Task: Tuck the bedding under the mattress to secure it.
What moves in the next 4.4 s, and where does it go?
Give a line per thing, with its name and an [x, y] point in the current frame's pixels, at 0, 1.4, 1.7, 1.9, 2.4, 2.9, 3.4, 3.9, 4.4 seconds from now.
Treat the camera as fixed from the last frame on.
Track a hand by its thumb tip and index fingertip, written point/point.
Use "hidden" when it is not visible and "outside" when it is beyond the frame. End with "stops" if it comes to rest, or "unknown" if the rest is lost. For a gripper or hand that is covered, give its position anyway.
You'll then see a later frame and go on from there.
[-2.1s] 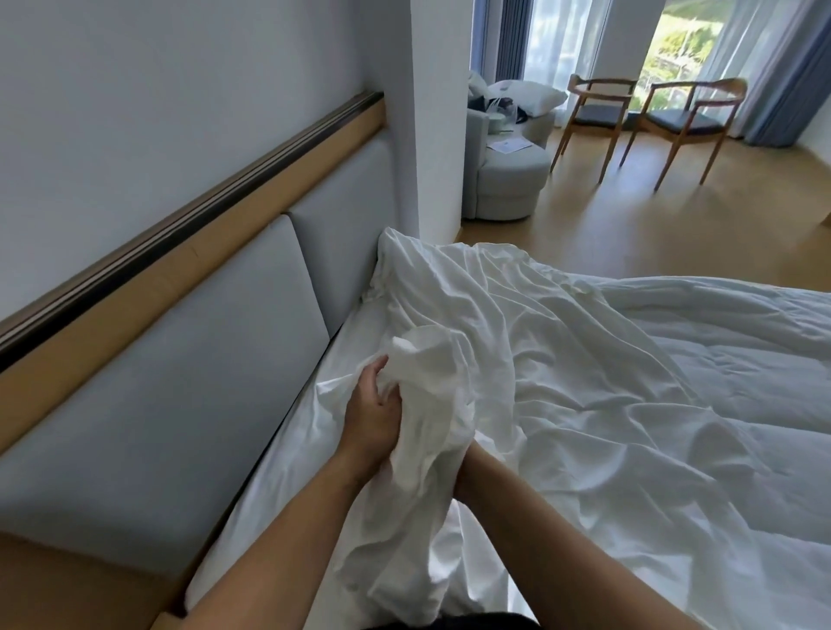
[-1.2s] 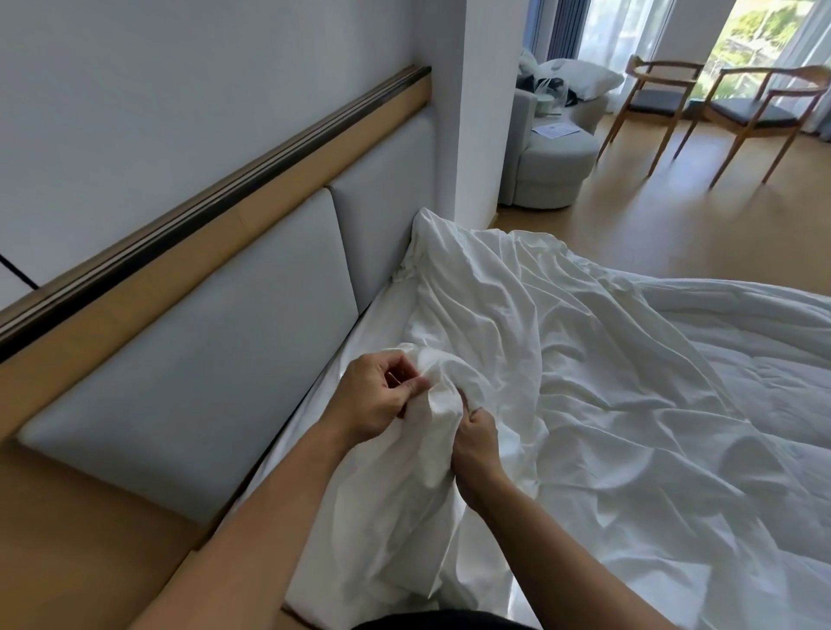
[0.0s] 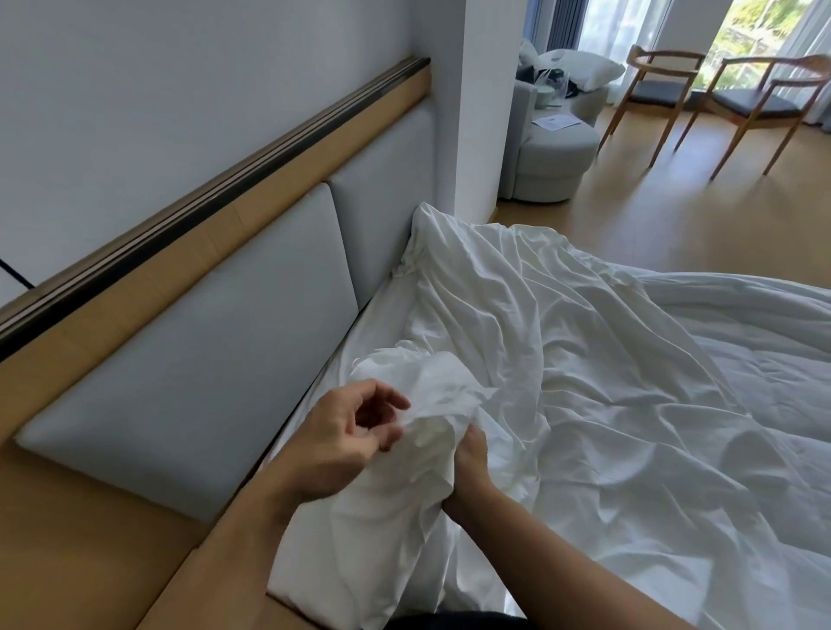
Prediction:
white duvet cover: [552, 416] [556, 409] [561, 411] [555, 410] [541, 408] [532, 410] [533, 415] [547, 421] [556, 416]
left hand: [400, 429]/[408, 407] [434, 441]/[436, 428] [439, 413]/[445, 399] unknown

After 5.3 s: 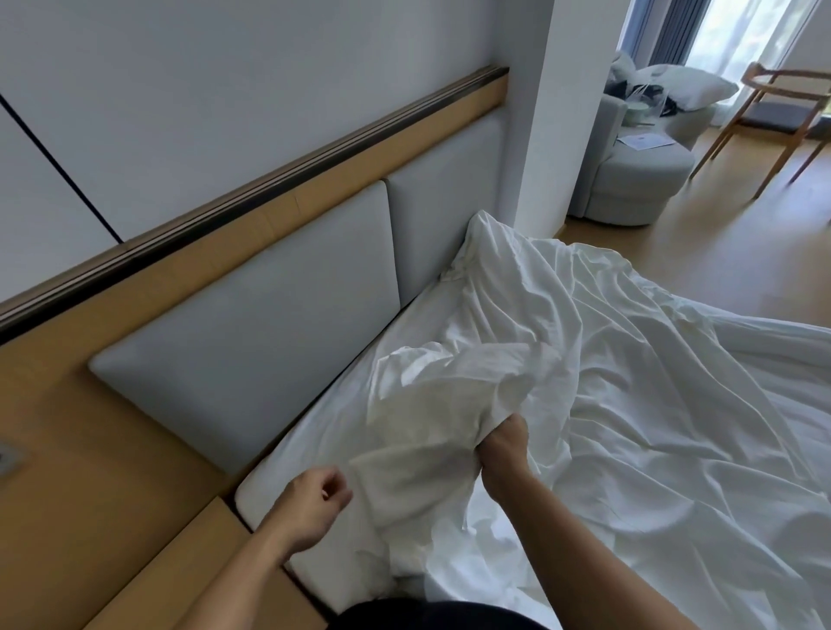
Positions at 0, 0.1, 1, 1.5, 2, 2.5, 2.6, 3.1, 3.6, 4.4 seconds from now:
white duvet cover: [578, 429] [578, 428] [576, 421] [576, 425] [571, 432] [563, 438] [555, 444] [514, 434] [457, 415] [473, 415]
left hand: [350, 488]/[338, 500] [367, 465]/[359, 475] [438, 378]/[446, 360] [427, 360]/[430, 358] [416, 417]/[437, 424] [363, 448]/[373, 449] [353, 458]/[355, 468] [262, 447]/[271, 455] [203, 485]/[233, 473] [257, 363]/[256, 359]
right hand: [478, 416]/[471, 423] [471, 419]/[461, 423] [439, 416]/[430, 410] [459, 425]/[453, 423] [442, 404]/[434, 426] [365, 458]/[381, 478] [349, 468]/[371, 488] [377, 458]/[396, 473] [328, 409]/[328, 414] [424, 447]/[458, 481]

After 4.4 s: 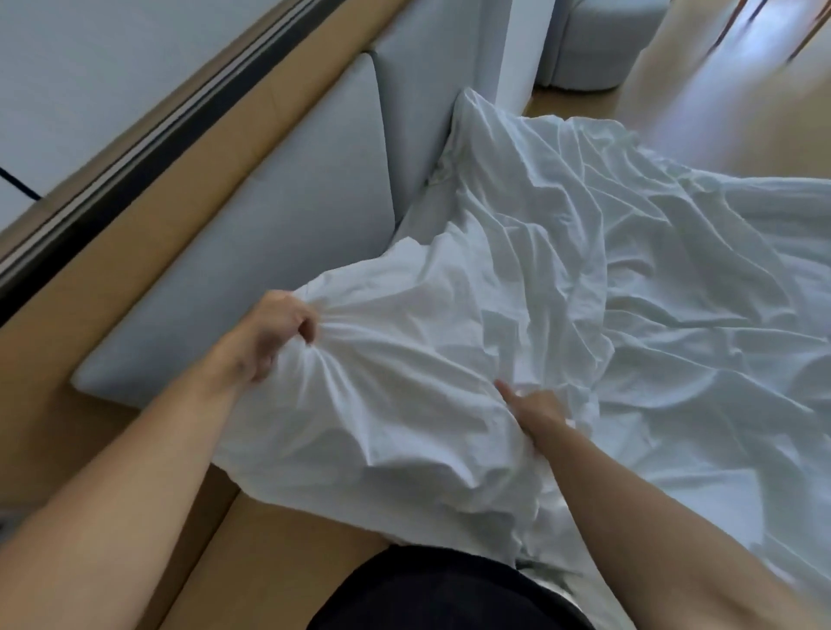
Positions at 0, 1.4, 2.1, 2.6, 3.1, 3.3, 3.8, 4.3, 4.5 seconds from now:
white duvet cover: [571, 344] [578, 350] [594, 374] [603, 381] [624, 392] [602, 375] [557, 341] [561, 329] [561, 317]
left hand: [303, 335]/[313, 333] [307, 252]/[311, 273] [311, 212]/[313, 224] [305, 216]/[308, 226] [365, 233]/[357, 276] [329, 258]/[327, 303] [368, 369]/[339, 386] [407, 332]/[374, 326] [429, 324]/[403, 323]
right hand: [496, 380]/[530, 404] [570, 388]/[580, 413] [529, 491]/[548, 469] [636, 494]/[640, 505] [410, 359]/[437, 365] [435, 376]/[461, 392] [386, 295]/[388, 340] [386, 383]/[384, 412] [389, 392]/[409, 416]

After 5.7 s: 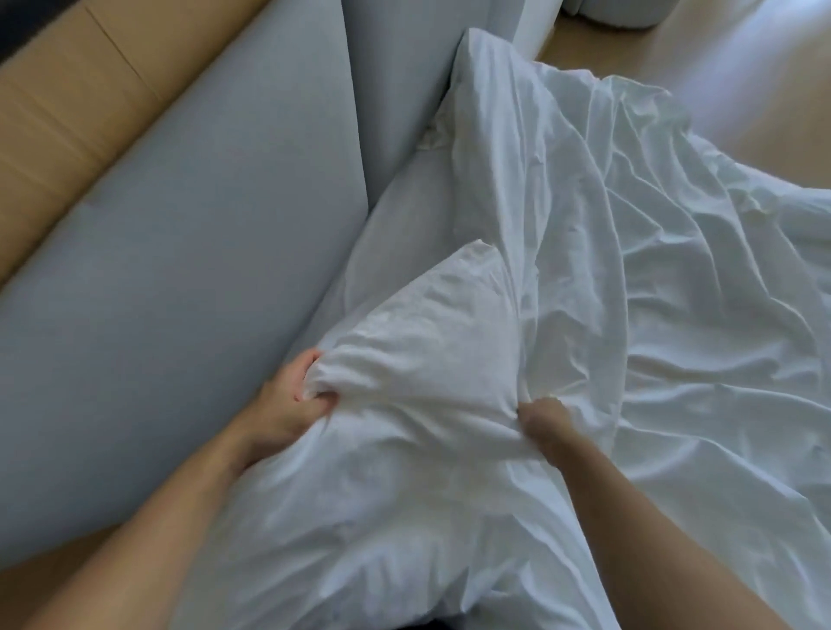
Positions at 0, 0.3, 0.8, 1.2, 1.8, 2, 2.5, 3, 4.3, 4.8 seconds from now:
white duvet cover: [571, 364] [554, 337] [474, 331] [470, 329] [488, 278] [491, 277] [547, 352] [643, 453] [750, 597] [722, 628]
left hand: [344, 396]/[343, 370] [342, 426]/[360, 400] [412, 350]/[394, 338] [382, 380]/[376, 374] [342, 318]/[327, 314] [375, 299]/[351, 290] [465, 328]/[457, 306] [652, 443]/[639, 442] outside/[691, 618] outside
right hand: [528, 400]/[529, 410] [428, 289]/[450, 296] [407, 349]/[407, 354] [412, 303]/[433, 314] [478, 307]/[503, 302] [499, 299]/[504, 315] [649, 412]/[702, 433] [781, 521]/[754, 527] outside outside

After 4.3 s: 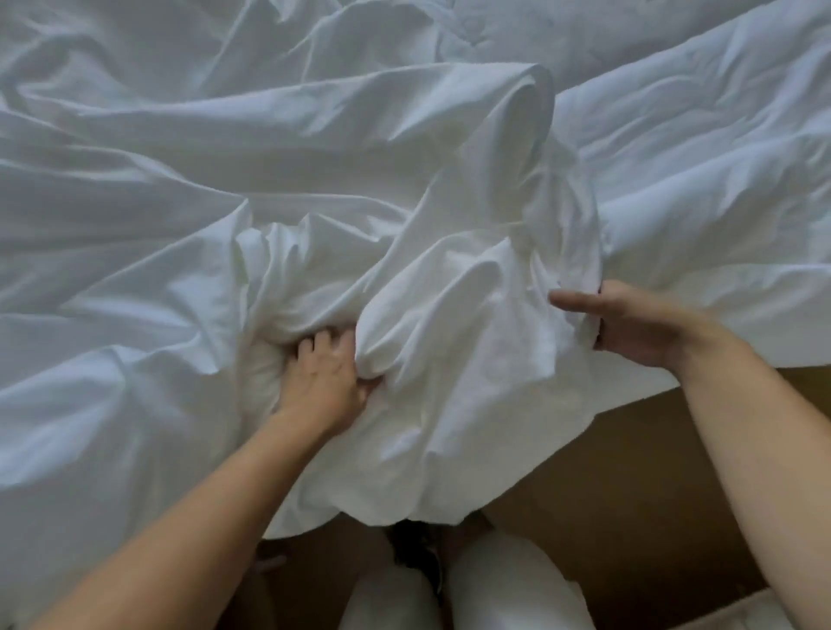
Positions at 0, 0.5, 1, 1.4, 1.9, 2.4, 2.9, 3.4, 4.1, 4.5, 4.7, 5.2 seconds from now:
white duvet cover: [299, 260] [337, 313] [400, 302] [426, 300] [353, 309] [300, 369] [280, 402] [255, 400] [213, 422] [225, 405] [237, 394] [232, 413]
left hand: [382, 377]/[353, 328] [459, 462]/[452, 391] [457, 415]/[466, 430] [470, 430]/[470, 419] [509, 443]/[511, 413] [311, 512]/[292, 529] [435, 527]/[431, 529] [243, 518]/[241, 513] [355, 525]/[362, 521] [235, 527]/[233, 514] [250, 523]/[250, 522] [261, 530]/[267, 521]
right hand: [543, 301]/[526, 293] [547, 432]/[520, 389] [520, 400]/[506, 375] [642, 322]/[649, 324] [626, 397]/[644, 353] [565, 420]/[577, 460] [352, 541]/[374, 490] [441, 461]/[443, 465] [371, 520]/[351, 489] [470, 433]/[491, 432] [404, 446]/[434, 434] [356, 478]/[369, 477]

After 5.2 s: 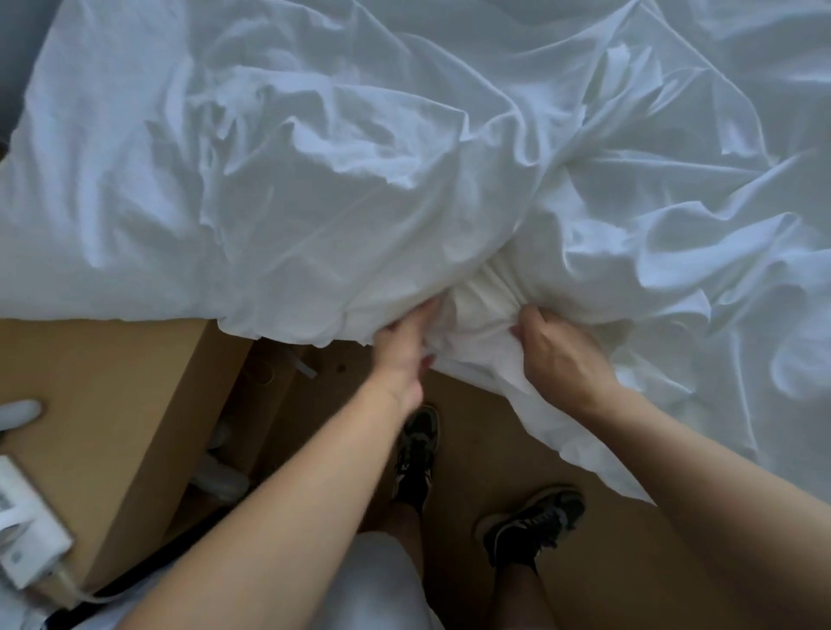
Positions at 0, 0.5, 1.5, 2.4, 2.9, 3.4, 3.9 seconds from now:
white duvet cover: [493, 188] [474, 197] [441, 182] [447, 179] [438, 180] [450, 168] [479, 171]
left hand: [436, 296]/[429, 300] [312, 213]/[311, 232] [363, 282]/[367, 279] [327, 229]/[260, 249] [229, 219]/[226, 214] [435, 306]/[426, 239] [382, 263]/[393, 273]
right hand: [525, 326]/[535, 334] [593, 337]/[607, 344] [543, 334]/[548, 342] [475, 329]/[516, 286] [619, 262]/[626, 276] [525, 307]/[522, 325] [526, 325]/[545, 342]

